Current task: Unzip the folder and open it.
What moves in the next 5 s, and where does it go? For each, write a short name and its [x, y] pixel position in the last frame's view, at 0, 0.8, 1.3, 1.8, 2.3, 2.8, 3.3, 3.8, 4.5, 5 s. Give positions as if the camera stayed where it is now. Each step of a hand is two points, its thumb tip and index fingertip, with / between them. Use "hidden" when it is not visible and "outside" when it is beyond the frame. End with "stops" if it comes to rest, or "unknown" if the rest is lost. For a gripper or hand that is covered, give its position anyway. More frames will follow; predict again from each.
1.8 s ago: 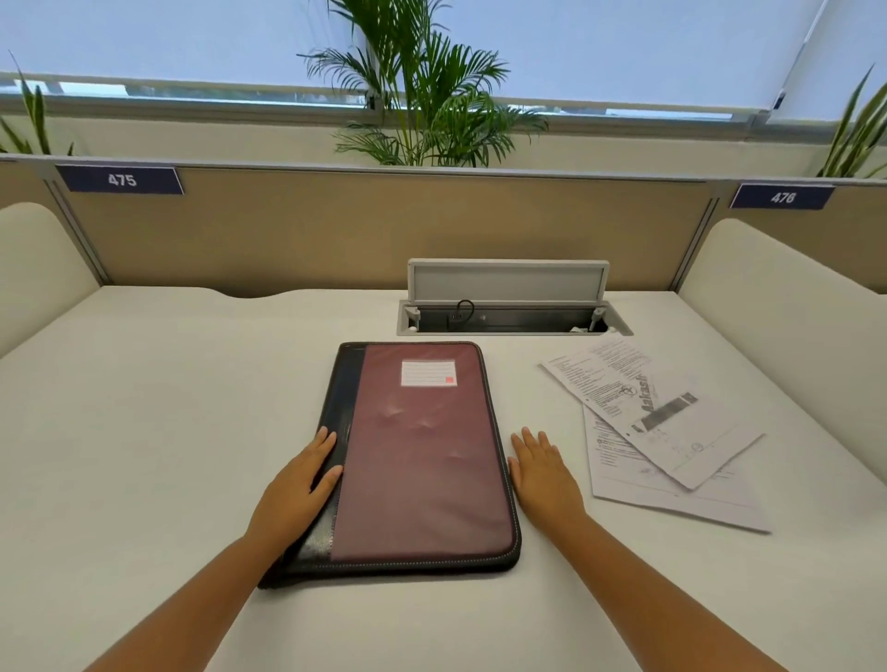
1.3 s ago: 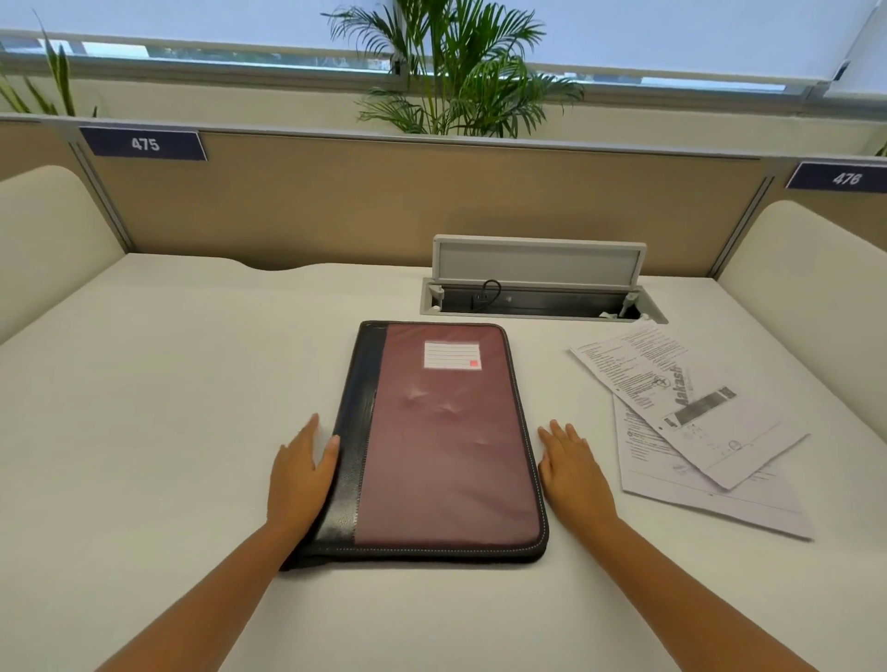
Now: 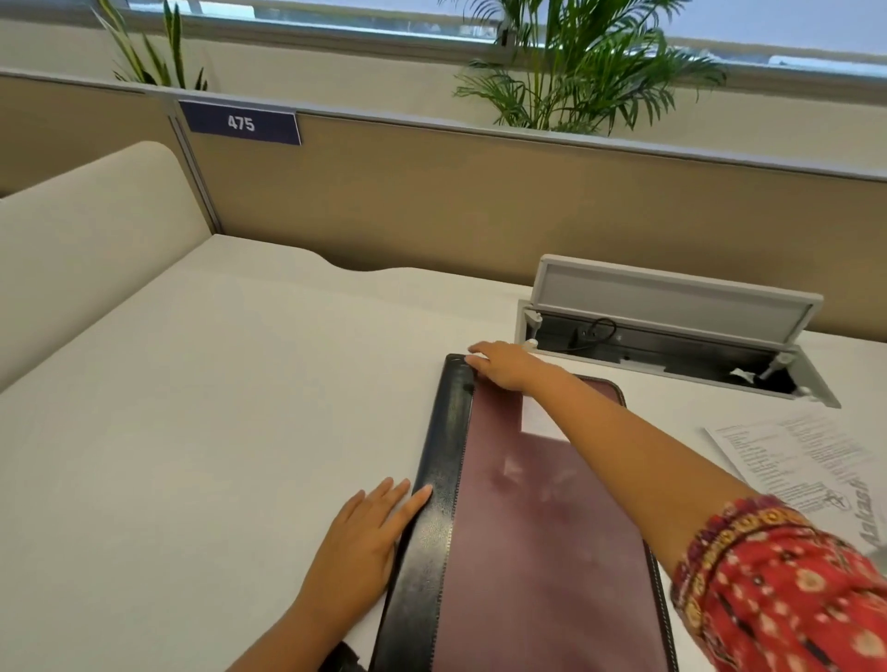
maroon zip folder with clear pockets: [524, 513] [524, 513] [528, 515] [528, 518] [532, 516] [529, 517] [526, 520] [525, 526] [532, 533] [535, 522]
right hand: [467, 356]/[469, 351] [434, 346]/[455, 359] [465, 351]/[469, 353] [478, 343]/[491, 352] [549, 360]/[563, 363] [618, 385]/[620, 388] [622, 397]/[617, 394] [644, 432]/[638, 426] [671, 591]/[656, 573] [690, 669]/[671, 646]

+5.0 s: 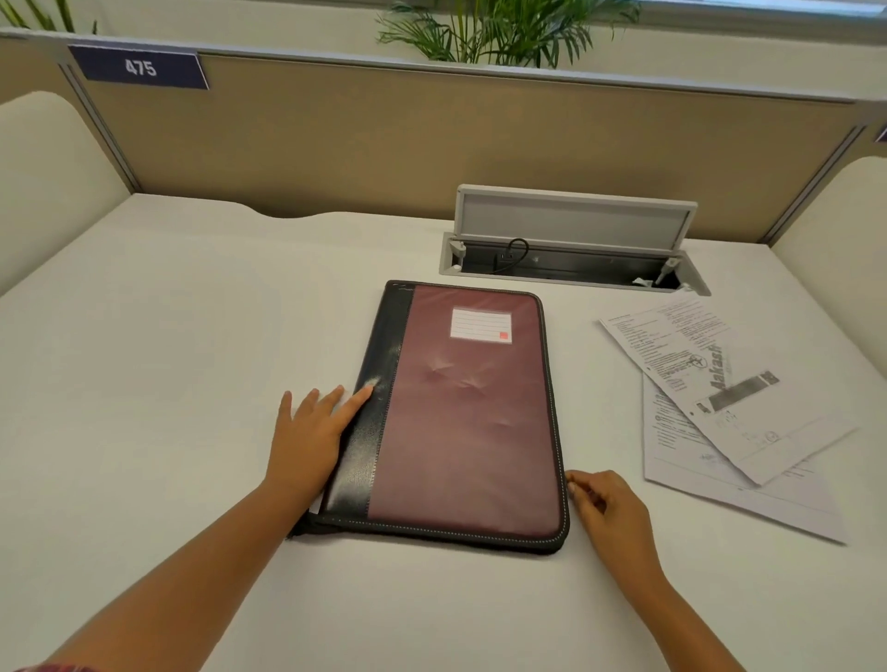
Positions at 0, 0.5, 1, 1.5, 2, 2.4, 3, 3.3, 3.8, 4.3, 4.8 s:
maroon zip folder with clear pockets: [452, 402] [471, 380] [470, 380] [471, 379] [476, 380] [478, 381] [476, 380] [477, 382] [477, 383] [477, 369] [442, 376]
left hand: [335, 413]/[361, 378] [364, 406]/[383, 372] [486, 495]/[484, 438] [480, 486]/[482, 439] [480, 485]/[470, 449] [484, 482]/[474, 442] [489, 483]/[477, 443] [488, 481]/[482, 444] [489, 482]/[482, 450] [476, 465]/[471, 425] [381, 450]/[375, 443]
right hand: [572, 487]/[559, 475] [588, 425]/[581, 422] [591, 435]/[583, 429] [597, 506]/[592, 501] [559, 509]/[553, 497] [549, 500]/[547, 506] [452, 545]/[455, 545] [430, 541]/[428, 532] [411, 550]/[416, 548] [490, 507]/[492, 505] [497, 500]/[484, 480]

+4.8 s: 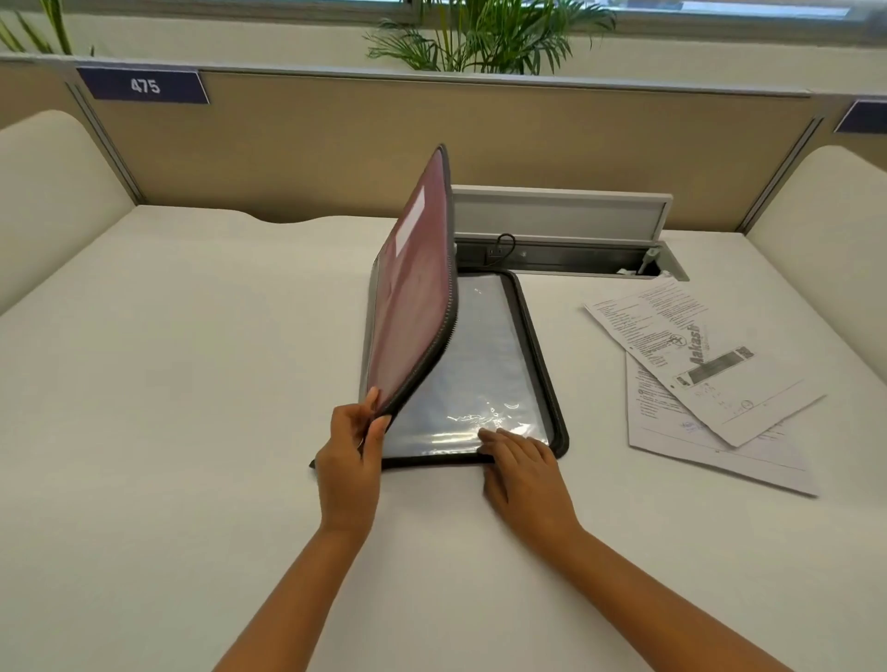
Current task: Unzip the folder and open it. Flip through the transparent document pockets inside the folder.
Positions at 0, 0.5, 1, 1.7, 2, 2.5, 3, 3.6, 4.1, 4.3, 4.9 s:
maroon zip folder with clear pockets: [437, 353] [375, 353] [365, 365] [379, 377] stops
left hand: [382, 419]/[377, 413] [299, 420]/[306, 424] [261, 454]/[272, 498] [487, 439]/[452, 383] [488, 449]/[457, 395] [489, 440]/[462, 391] [440, 397]/[448, 378] [321, 429]/[332, 488] [510, 484]/[499, 430] [512, 468]/[498, 423] [394, 415]/[394, 423]
right hand: [492, 469]/[480, 451] [494, 477]/[481, 451] [495, 480]/[483, 455] [560, 436]/[557, 420] [561, 435]/[556, 420] [558, 433]/[558, 412] [551, 439]/[554, 411] [551, 443]/[551, 429] [563, 441]/[547, 435] stops

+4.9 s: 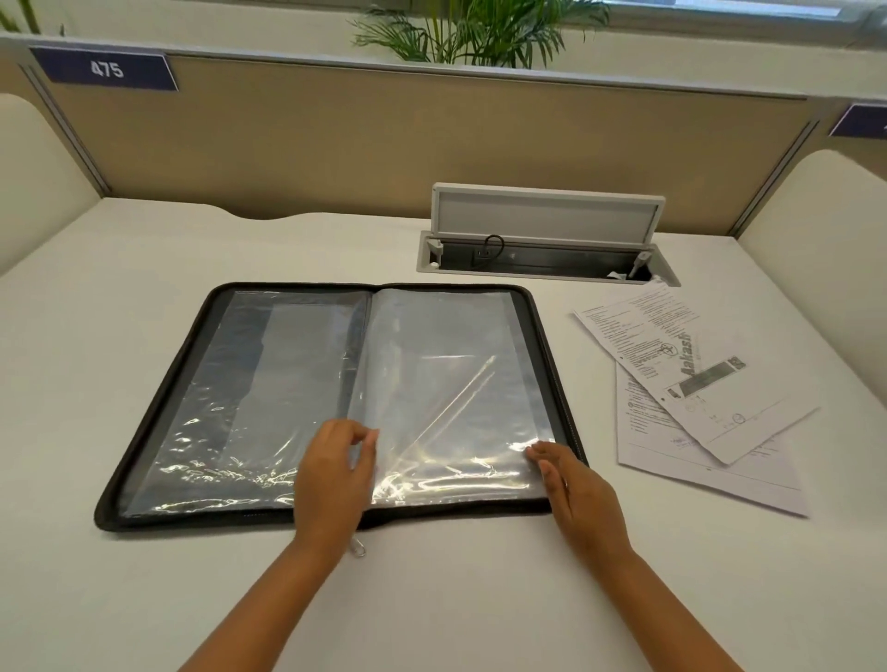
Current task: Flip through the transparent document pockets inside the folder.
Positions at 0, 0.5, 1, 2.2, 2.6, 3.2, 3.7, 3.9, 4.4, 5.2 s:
left hand: [370, 434]/[370, 443] [262, 483]/[259, 484] [220, 485]/[220, 489] [442, 456]/[430, 422] [384, 426]/[391, 400] [316, 465]/[333, 483] [476, 467]/[448, 414] [471, 471]/[446, 415] [427, 431]/[432, 406] [248, 473]/[218, 437]
right hand: [545, 465]/[528, 449] [530, 474]/[525, 455] [533, 471]/[525, 456] [545, 465]/[541, 436] [546, 465]/[542, 434] [546, 469]/[538, 446] [549, 469]/[539, 446] [548, 463]/[541, 443] [551, 464]/[546, 439] [544, 462]/[534, 449]

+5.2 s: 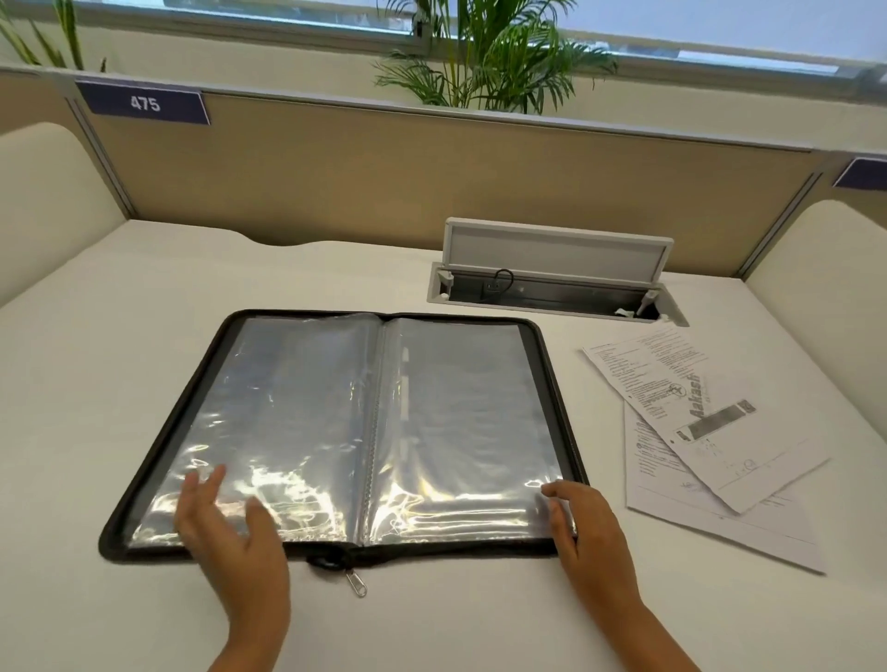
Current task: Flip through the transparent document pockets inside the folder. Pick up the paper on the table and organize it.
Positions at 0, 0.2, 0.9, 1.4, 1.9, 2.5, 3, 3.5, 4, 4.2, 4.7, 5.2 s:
stack of printed paper sheets: [710, 432] [710, 432] [710, 432] [710, 432] [713, 441] [682, 452] [685, 463] [693, 458] [783, 371] [795, 417] [843, 427] [842, 425]
left hand: [251, 502]/[224, 464] [321, 508]/[334, 458] [459, 513]/[489, 488] [620, 515]/[637, 490] [665, 523]/[652, 487] [632, 468]/[641, 477] [645, 475]/[638, 477] [640, 495]/[635, 466] [715, 432]/[712, 400] [752, 417]/[752, 383] [855, 356]/[827, 341] [866, 318]/[837, 351]
right hand: [551, 503]/[541, 488] [550, 504]/[542, 494] [627, 505]/[612, 490] [736, 512]/[750, 491] [771, 465]/[780, 449] [775, 473]/[791, 467] [770, 504]/[799, 530] [796, 507]/[808, 501] [861, 450]/outside [875, 442]/outside outside outside

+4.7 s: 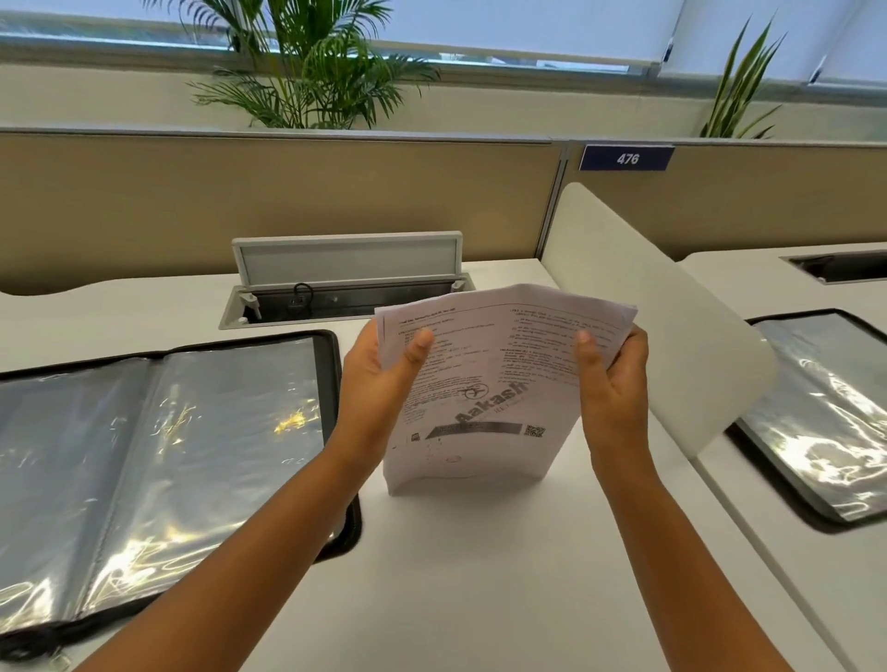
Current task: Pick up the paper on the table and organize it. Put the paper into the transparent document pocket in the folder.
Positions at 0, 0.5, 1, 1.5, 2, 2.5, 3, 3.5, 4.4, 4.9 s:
stack of printed paper sheets: [492, 385] [485, 384] [479, 392] [478, 420] [486, 402] [488, 382] [486, 373] [428, 361] [265, 381] [317, 371]
left hand: [430, 328]/[426, 317] [420, 294]/[440, 323] [402, 288]/[438, 323] [427, 357]/[422, 354] [430, 371]/[431, 353] [430, 403]/[427, 374] [420, 399]/[429, 387] [354, 392]/[366, 381] [120, 412]/[137, 397] [191, 492]/[181, 447]
right hand: [579, 326]/[598, 313] [627, 287]/[587, 312] [632, 292]/[591, 323] [592, 353]/[587, 355] [629, 344]/[620, 352] [595, 343]/[594, 334] [541, 413]/[536, 404] [492, 407]/[479, 396] [337, 414]/[318, 411] [363, 420]/[343, 421]

